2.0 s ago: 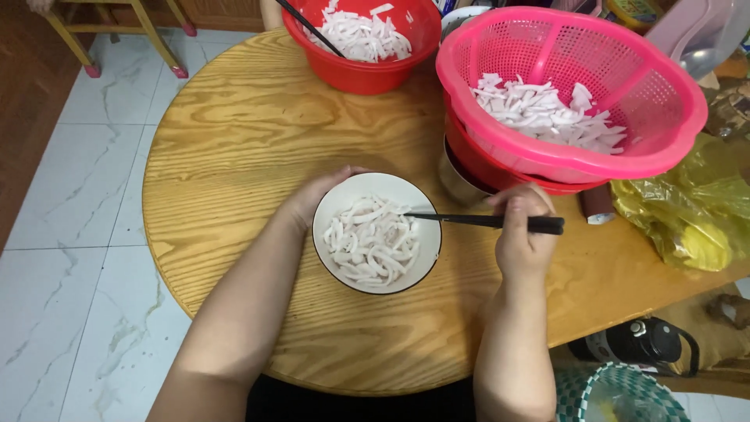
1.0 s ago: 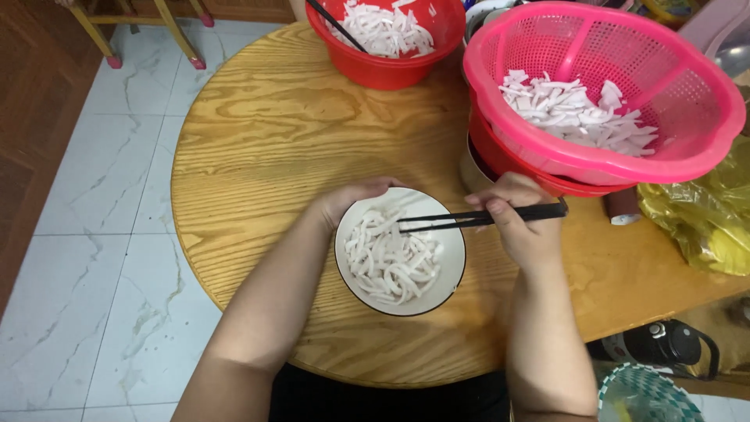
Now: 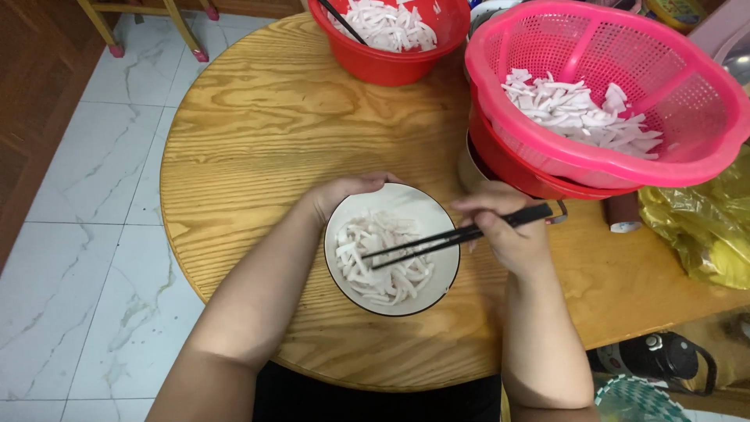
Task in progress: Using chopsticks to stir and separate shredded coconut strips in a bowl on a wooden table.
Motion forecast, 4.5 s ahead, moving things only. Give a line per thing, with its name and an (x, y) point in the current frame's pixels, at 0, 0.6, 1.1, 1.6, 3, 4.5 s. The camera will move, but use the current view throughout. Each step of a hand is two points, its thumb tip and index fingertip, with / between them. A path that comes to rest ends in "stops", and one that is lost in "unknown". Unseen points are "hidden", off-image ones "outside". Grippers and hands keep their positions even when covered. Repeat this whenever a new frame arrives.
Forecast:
pair of black chopsticks: (459, 236) (510, 233) (449, 210) (450, 222) (453, 232) (437, 226)
right hand: (479, 215)/(455, 205) (516, 217)/(505, 188) (455, 186)/(441, 168) (458, 204)/(445, 181) (452, 221)/(443, 187) (443, 217)/(434, 194)

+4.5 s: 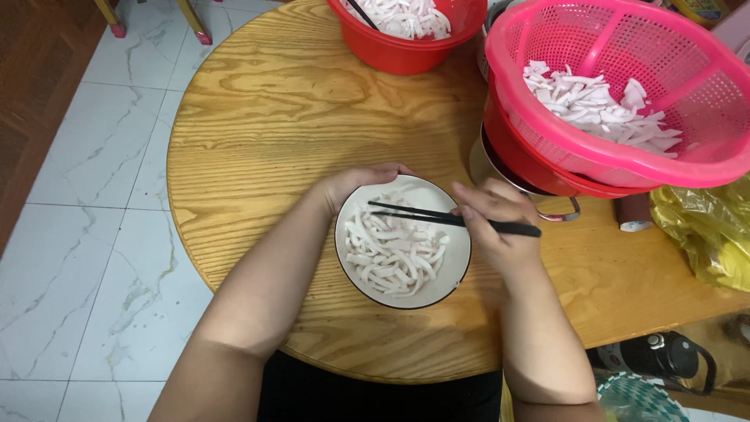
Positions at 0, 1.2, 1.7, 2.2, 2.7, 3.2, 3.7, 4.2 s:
pair of black chopsticks: (455, 219) (478, 200) (491, 219) (447, 314) (469, 271) (469, 235) (537, 246) (469, 212)
right hand: (461, 210)/(453, 186) (507, 167)/(511, 137) (500, 196)/(491, 165) (418, 336)/(405, 338) (447, 285)/(433, 266) (450, 237)/(443, 210) (544, 216)/(541, 183) (477, 173)/(476, 147)

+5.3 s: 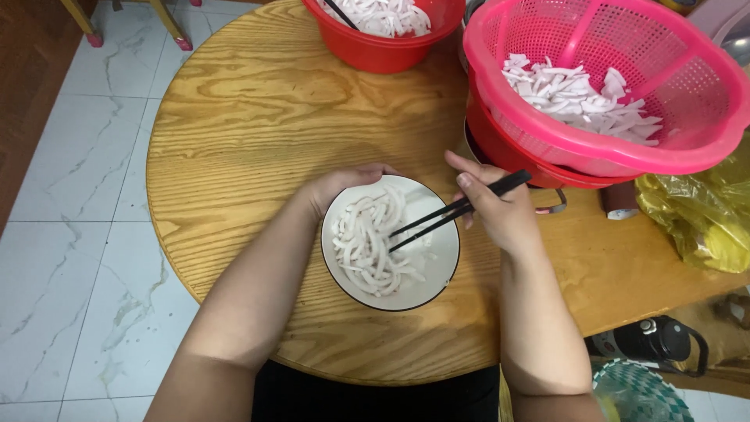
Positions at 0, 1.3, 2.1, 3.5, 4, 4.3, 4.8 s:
pair of black chopsticks: (459, 209) (495, 213) (480, 208) (474, 211) (462, 216) stops
right hand: (461, 180)/(453, 157) (506, 179)/(498, 146) (479, 173)/(462, 156) (471, 179)/(446, 163) (442, 191)/(419, 188) (442, 194)/(419, 194) (457, 197)/(425, 216)

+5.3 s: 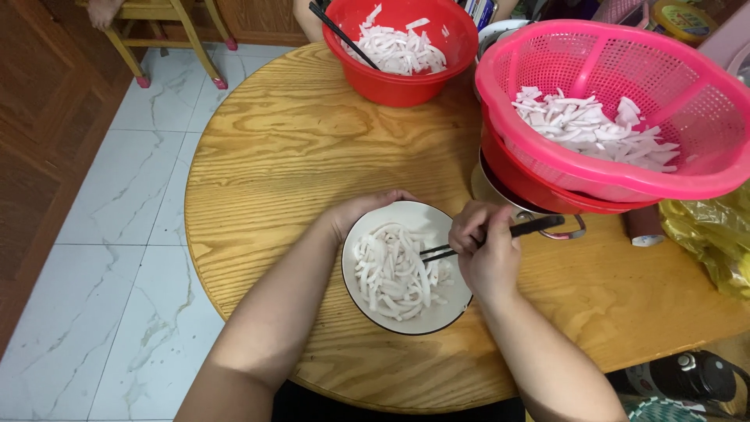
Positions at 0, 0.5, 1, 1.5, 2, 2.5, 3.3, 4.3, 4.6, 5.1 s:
pair of black chopsticks: (490, 237) (489, 257) (462, 260) (466, 252) (488, 251) (478, 251) (455, 296) (443, 320) (478, 249) (498, 234)
right hand: (512, 205)/(464, 234) (528, 238)/(471, 262) (459, 232)/(426, 265) (485, 252)/(442, 226) (576, 241)/(476, 225) (550, 224)/(519, 185) (475, 301)/(424, 278) (461, 371)/(449, 366) (572, 265)/(507, 257) (591, 213)/(536, 239)

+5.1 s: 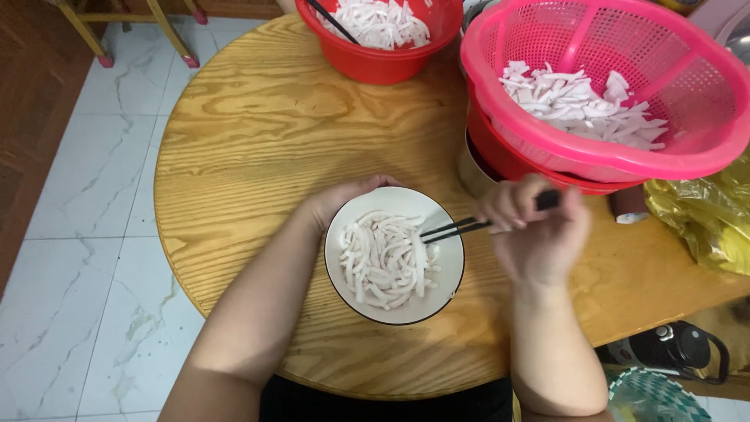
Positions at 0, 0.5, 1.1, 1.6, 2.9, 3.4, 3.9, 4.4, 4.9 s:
pair of black chopsticks: (490, 219) (485, 218) (477, 227) (473, 226) (382, 230) (327, 209) (313, 200) (315, 186) (336, 190)
white bowl of coconut strips: (395, 256) (394, 257) (396, 258) (396, 258) (399, 254) (398, 252) (405, 232) stops
left hand: (381, 181)/(401, 188) (382, 181)/(401, 186) (269, 112)/(218, 86) (301, 171)/(273, 147) (421, 229)/(398, 250) (252, 163)/(303, 215) (223, 203)/(295, 181) (273, 130)/(315, 145) (264, 133)/(312, 155)
right hand: (587, 195)/(529, 222) (538, 176)/(493, 193) (493, 200)/(464, 207) (481, 201)/(457, 194) (444, 184)/(418, 156) (429, 208)/(397, 176) (449, 179)/(412, 162) (439, 180)/(415, 165) (441, 180)/(418, 165)

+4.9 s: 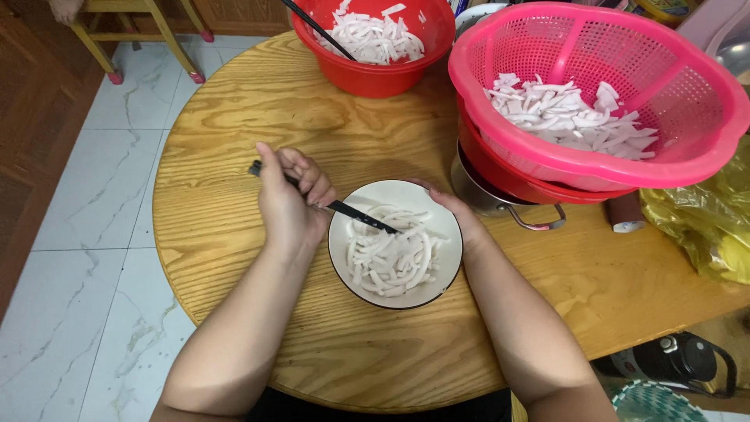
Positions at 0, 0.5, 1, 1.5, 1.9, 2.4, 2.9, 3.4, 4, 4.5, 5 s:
pair of black chopsticks: (323, 200) (316, 210) (338, 216) (294, 218) (305, 206) (334, 196) (329, 225) (366, 251) (301, 217) (344, 207) (338, 217)
white bowl of coconut strips: (395, 244) (396, 246) (396, 244) (396, 244) (397, 233) stops
left hand: (253, 146)/(299, 167) (291, 163)/(333, 191) (294, 148)/(332, 178) (253, 183)/(285, 222) (301, 171)/(304, 206) (334, 184)/(337, 189) (320, 208)/(322, 220) (378, 250)/(369, 251) (298, 184)/(298, 204) (317, 168)/(327, 192) (330, 185)/(330, 202)

